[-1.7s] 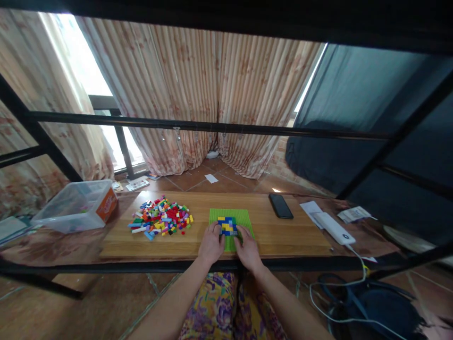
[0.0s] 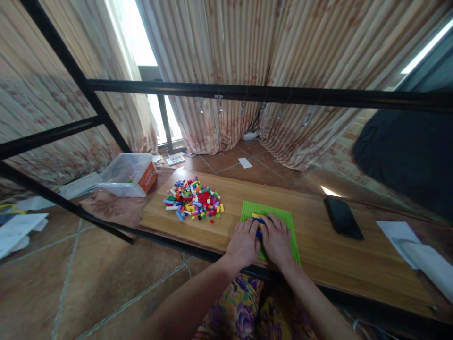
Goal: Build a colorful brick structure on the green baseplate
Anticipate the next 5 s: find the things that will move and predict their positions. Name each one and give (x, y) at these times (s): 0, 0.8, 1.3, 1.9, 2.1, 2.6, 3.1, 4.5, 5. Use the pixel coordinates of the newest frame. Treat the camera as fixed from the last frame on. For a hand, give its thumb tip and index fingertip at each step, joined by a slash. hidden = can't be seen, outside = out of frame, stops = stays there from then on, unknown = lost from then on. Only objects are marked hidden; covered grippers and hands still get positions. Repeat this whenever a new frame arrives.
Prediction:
small orange brick: hidden hidden hidden hidden (217, 223) (238, 248) (240, 256) (278, 248) (262, 226)
small purple brick: hidden hidden hidden hidden (213, 222) (238, 243) (242, 252) (225, 213) (230, 216)
left hand: (258, 239)/(260, 223) (254, 238)/(257, 223) (188, 212)/(191, 201) (188, 208)/(187, 208) (215, 223)/(214, 223) (237, 247)/(239, 246) (239, 255)/(240, 257) (224, 215)/(224, 211) (229, 220)/(229, 219)
right hand: (264, 224)/(262, 216) (255, 216)/(261, 206) (249, 214)/(256, 204) (257, 219)/(258, 209) (244, 230)/(239, 221) (235, 251)/(233, 246) (239, 259)/(238, 256) (277, 250)/(274, 243) (264, 227)/(259, 223)

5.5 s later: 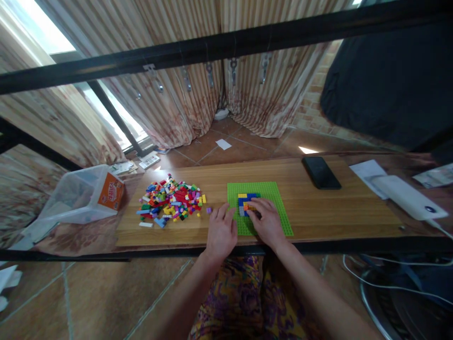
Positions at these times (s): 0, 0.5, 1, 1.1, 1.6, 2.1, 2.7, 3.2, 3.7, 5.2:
left hand: (232, 221)/(236, 209) (240, 221)/(243, 209) (239, 223)/(245, 209) (239, 223)/(245, 208) (238, 222)/(244, 208) (239, 222)/(244, 208) (238, 223)/(244, 208) (239, 222)/(243, 208) (241, 222)/(244, 208) (243, 224)/(245, 209)

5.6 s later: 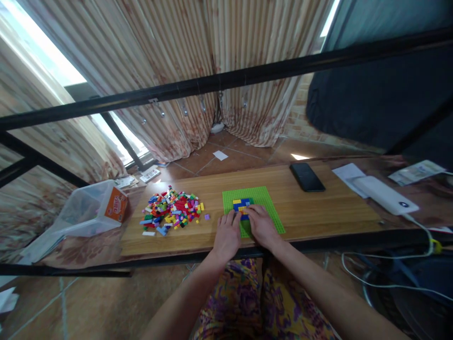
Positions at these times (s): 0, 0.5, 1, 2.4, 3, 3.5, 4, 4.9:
left hand: (237, 226)/(240, 213) (252, 226)/(247, 207) (259, 229)/(249, 206) (208, 246)/(209, 232) (228, 224)/(233, 215) (231, 227)/(234, 215) (229, 227)/(234, 215) (199, 220)/(204, 213)
right hand: (251, 215)/(243, 211) (264, 212)/(257, 206) (264, 213)/(256, 210) (227, 217)/(231, 200) (243, 210)/(239, 210) (239, 215)/(233, 214) (238, 215)/(232, 214) (238, 211)/(232, 210)

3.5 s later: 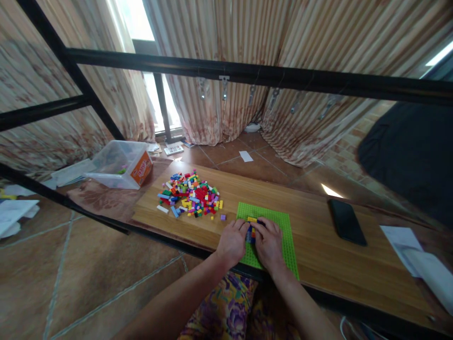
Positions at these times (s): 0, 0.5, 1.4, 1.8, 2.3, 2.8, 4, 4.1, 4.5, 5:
dark green brick: hidden hidden hidden hidden hidden (173, 198) (249, 213) stops
left hand: (244, 237)/(251, 227) (243, 237)/(251, 227) (214, 216)/(220, 211) (182, 204)/(184, 195) (168, 196)/(167, 185) (183, 199)/(181, 188) (249, 218)/(248, 210) (250, 219)/(249, 210) (249, 221)/(247, 209) (251, 210)/(252, 208)
right hand: (258, 229)/(250, 225) (257, 229)/(249, 224) (257, 225)/(250, 220) (258, 225)/(251, 221) (257, 225)/(251, 220) (258, 224)/(252, 219) (273, 221)/(267, 216) stops

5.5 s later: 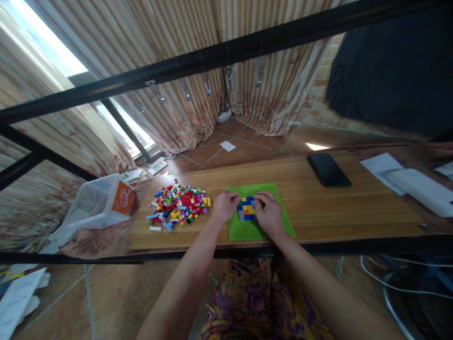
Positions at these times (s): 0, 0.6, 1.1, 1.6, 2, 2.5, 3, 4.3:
left hand: (240, 197)/(242, 201) (240, 199)/(241, 199) (239, 198)/(242, 201) (242, 213)/(238, 198) (253, 219)/(244, 202) (251, 215)/(244, 204) (206, 210)/(204, 199) (195, 220)/(197, 218)

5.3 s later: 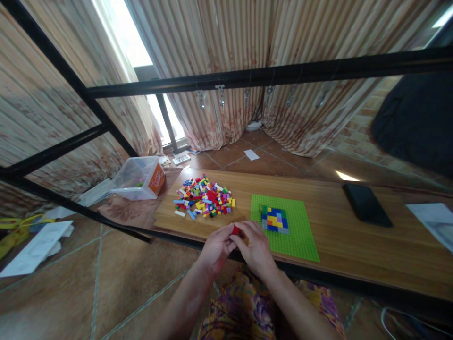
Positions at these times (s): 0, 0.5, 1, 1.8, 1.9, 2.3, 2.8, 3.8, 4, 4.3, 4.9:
small red brick: (236, 230) (233, 223) (229, 217) (229, 212) (228, 213) (226, 218) (230, 219) (273, 207) stops
dark green brick: (227, 223) (227, 227) (219, 216) (217, 217) (216, 217) (219, 222) (213, 221) (219, 213) stops
left hand: (234, 226)/(234, 227) (225, 221)/(227, 222) (217, 206)/(220, 212) (214, 211)/(217, 212) (214, 211)/(216, 212) (219, 214)/(220, 217) (219, 223)/(218, 214) (219, 216)/(223, 208) (221, 213)/(224, 203) (254, 203)/(258, 199) (267, 205)/(269, 208)
right hand: (233, 236)/(231, 227) (233, 227)/(230, 220) (229, 221)/(225, 213) (232, 214)/(227, 213) (231, 214)/(226, 212) (231, 220)/(225, 218) (234, 222)/(230, 219) (277, 210)/(270, 200) (274, 210)/(267, 200) stops

